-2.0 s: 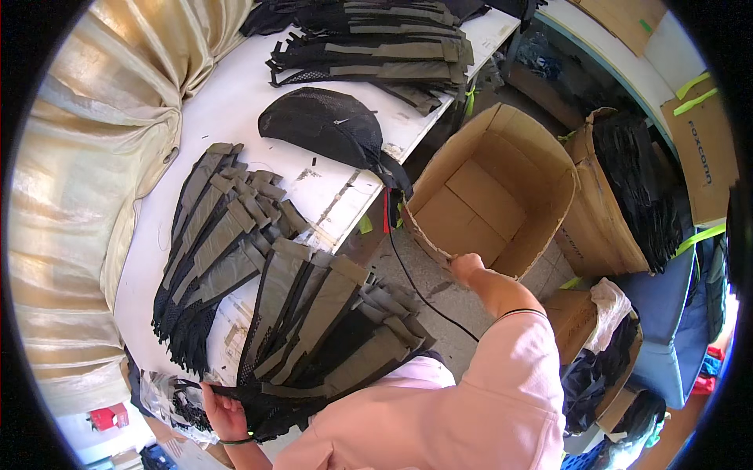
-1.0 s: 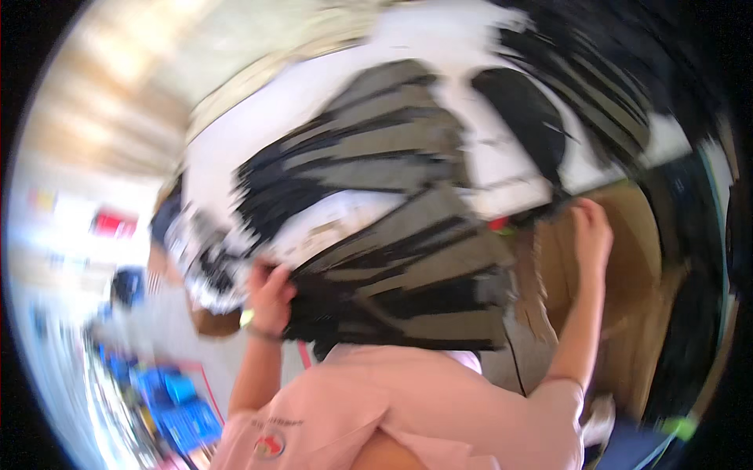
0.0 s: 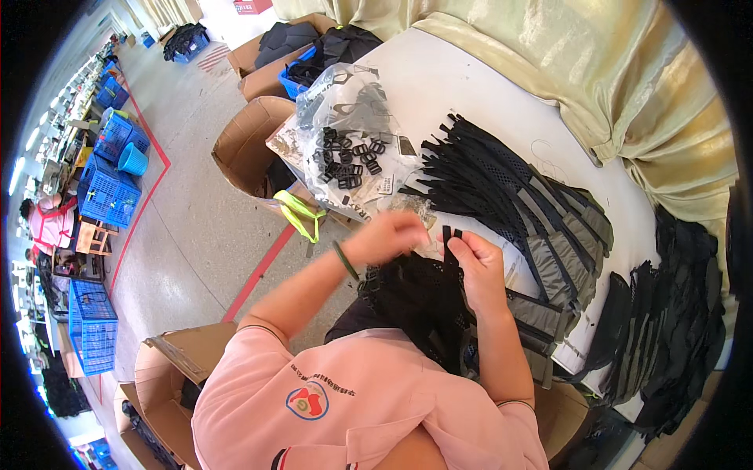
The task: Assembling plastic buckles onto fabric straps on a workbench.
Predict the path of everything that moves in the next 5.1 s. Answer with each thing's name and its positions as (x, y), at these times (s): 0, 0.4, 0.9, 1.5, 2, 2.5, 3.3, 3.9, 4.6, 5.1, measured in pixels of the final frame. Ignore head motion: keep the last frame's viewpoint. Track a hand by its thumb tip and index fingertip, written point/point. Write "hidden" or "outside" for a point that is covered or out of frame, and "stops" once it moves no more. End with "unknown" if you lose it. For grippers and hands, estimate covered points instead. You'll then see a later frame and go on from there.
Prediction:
black and grey mesh strap: (494, 303) (502, 306) (524, 314) (521, 312) stops
black plastic buckle: hidden (374, 166) (375, 177) (451, 273) (445, 279) (444, 282) (452, 280) (452, 282) (462, 282) (467, 283)
left hand: (426, 240)/(422, 240) (375, 176)/(376, 166) (373, 170)/(375, 158) (443, 274)/(450, 254) (443, 272)/(449, 264) (447, 272)/(451, 270) (449, 272)/(454, 270) (449, 276)/(453, 272) (460, 273)/(456, 271) (464, 278)/(462, 274)
right hand: (452, 245)/(442, 240) (435, 257)/(421, 258) (428, 254)/(420, 252) (468, 278)/(460, 283) (455, 288)/(446, 290) (450, 297)/(448, 295) (453, 293)/(459, 287) (456, 293)/(458, 286) (462, 298)/(469, 293) (460, 293)/(478, 291)

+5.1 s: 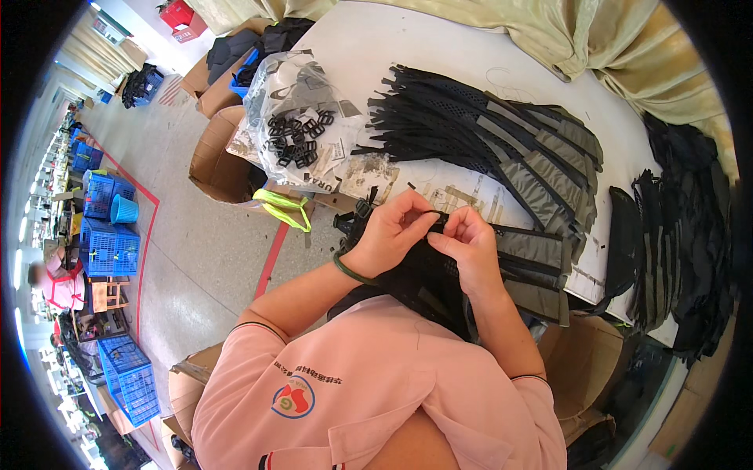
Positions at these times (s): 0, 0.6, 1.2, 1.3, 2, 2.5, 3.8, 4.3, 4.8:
black and grey mesh strap: (504, 244) (509, 248) (459, 263) hidden hidden hidden hidden hidden hidden
black and grey mesh strap: hidden hidden (501, 140) (495, 143) (487, 244) (480, 247) (496, 247) stops
black plastic buckle: hidden hidden hidden hidden hidden (312, 156) (410, 209) (420, 209) (422, 214)
left hand: (433, 219)/(430, 216) (434, 250)/(435, 237) (377, 241)/(375, 219) (423, 214)/(433, 215) (433, 217)/(439, 216) (316, 167)/(309, 158) (405, 194)/(411, 204) (411, 201)/(412, 213) (413, 203)/(413, 215)
right hand: (433, 236)/(451, 230) (454, 222)/(445, 223) (524, 162)/(525, 151) (525, 164)/(521, 154) (414, 211)/(414, 195) (411, 205)/(407, 202) (422, 224)/(421, 221) (430, 216)/(429, 214) (431, 221)/(429, 217)

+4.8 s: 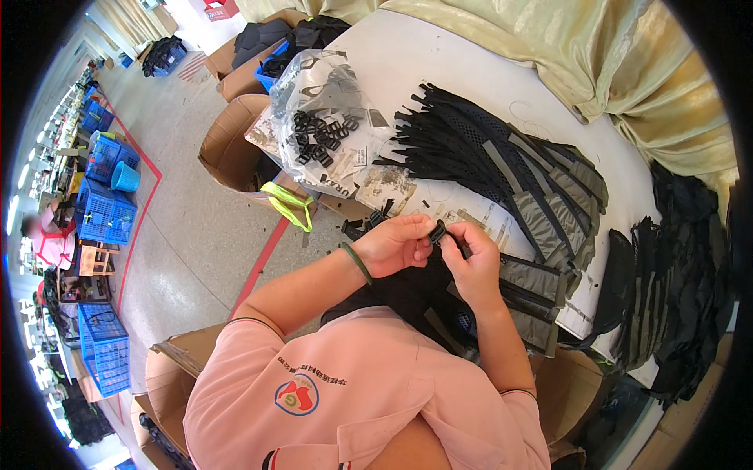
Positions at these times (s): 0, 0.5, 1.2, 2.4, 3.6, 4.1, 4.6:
stack of black and grey straps: (456, 305) (456, 305) (456, 305) (438, 293) (477, 343) (721, 303) (660, 286)
black and grey mesh strap: (504, 274) (506, 274) (508, 274) (475, 260) hidden hidden hidden
black plastic buckle: (438, 233) (437, 238) (453, 235) hidden hidden hidden hidden
left hand: (431, 222)/(429, 233) (435, 220)/(434, 229) (448, 235)/(444, 228) (387, 326)/(385, 336) (437, 322)/(452, 313) (713, 292)/(705, 287) (522, 178)/(529, 169)
right hand: (445, 241)/(444, 237) (442, 247)/(444, 237) (447, 248)/(468, 240) (454, 274)/(472, 244) (456, 348)/(475, 279) unknown

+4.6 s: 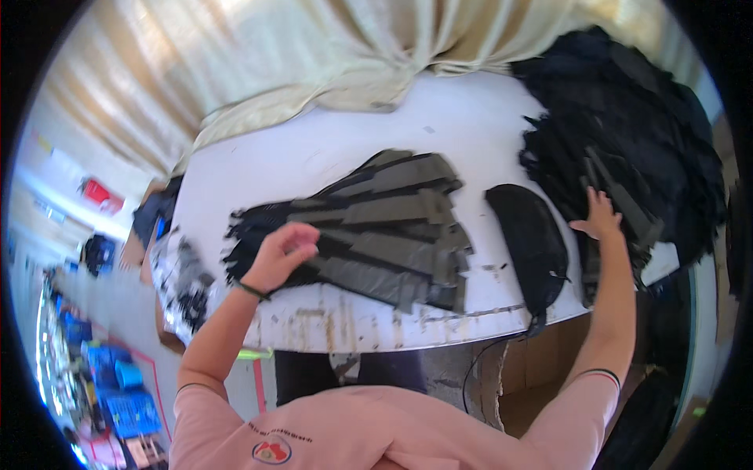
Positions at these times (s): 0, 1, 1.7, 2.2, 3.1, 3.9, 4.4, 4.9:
stack of black and grey straps: (594, 194) (483, 295) stops
black and grey mesh strap: hidden (325, 295) (388, 327) (388, 328) (383, 355) (380, 353) (381, 352) (378, 344)
black plastic buckle: hidden hidden hidden (204, 289) (265, 346) (266, 356) (271, 346) (274, 344)
left hand: (313, 253)/(317, 237) (269, 271)/(279, 270) (224, 308)/(221, 303) (209, 300)/(206, 296) (257, 346)/(263, 334) (263, 355)/(267, 344) (268, 344)/(270, 336) (266, 335)/(265, 335)
right hand: (576, 230)/(594, 188) (366, 337)/(349, 333) (287, 326)/(285, 322) (283, 326)/(281, 323) (272, 348)/(274, 351) (273, 364)/(273, 358) (279, 353)/(269, 344) (280, 353)/(279, 340)

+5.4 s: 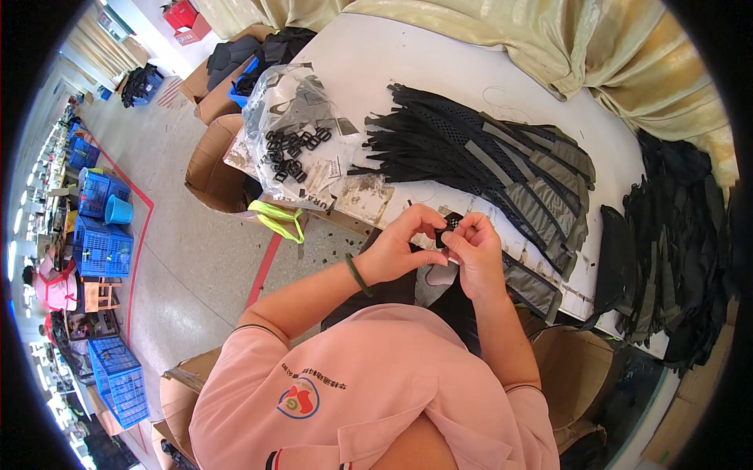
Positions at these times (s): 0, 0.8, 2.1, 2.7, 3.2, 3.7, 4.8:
black and grey mesh strap: (514, 274) (449, 297) stops
black and grey mesh strap: hidden (492, 172) (432, 282) (431, 284) (433, 289) (431, 289) (438, 291)
black plastic buckle: hidden hidden (302, 177) (391, 211) (403, 214) (404, 220) (411, 249)
left hand: (440, 253)/(442, 233) (358, 257)/(352, 247) (301, 185)/(303, 172) (390, 215)/(388, 205) (397, 229)/(397, 217) (394, 219)/(399, 218) (405, 262)/(407, 250)
right hand: (450, 232)/(460, 228) (510, 202)/(515, 190) (390, 225)/(382, 222) (398, 222)/(393, 224) (412, 220)/(408, 218) (407, 237)/(404, 228) (417, 232)/(415, 235)

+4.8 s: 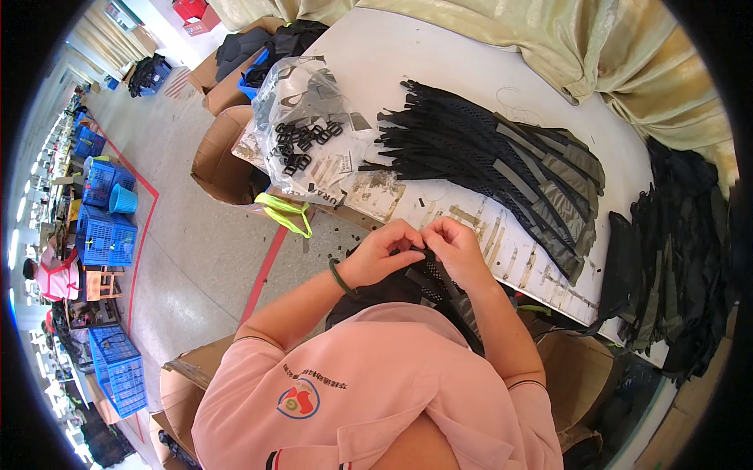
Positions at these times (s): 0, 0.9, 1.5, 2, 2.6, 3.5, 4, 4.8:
black and grey mesh strap: (447, 291) (465, 290) (465, 290) hidden hidden hidden hidden hidden
black and grey mesh strap: hidden (496, 172) (453, 223) (457, 285) (438, 286) (444, 289) stops
black plastic buckle: hidden hidden hidden hidden (307, 158) (394, 198) (415, 215) (423, 214)
left hand: (415, 261)/(418, 249) (375, 270)/(374, 259) (436, 180)/(446, 187) (427, 221)/(440, 216) (310, 168)/(307, 157) (397, 203)/(396, 197) (407, 224)/(411, 212) (412, 229)/(419, 214)
right hand: (428, 231)/(426, 234) (499, 183)/(506, 174) (490, 274)/(485, 265) (439, 242)/(440, 230) (407, 239)/(401, 232) (413, 218)/(408, 220) (424, 223)/(418, 224) (430, 220)/(424, 221)

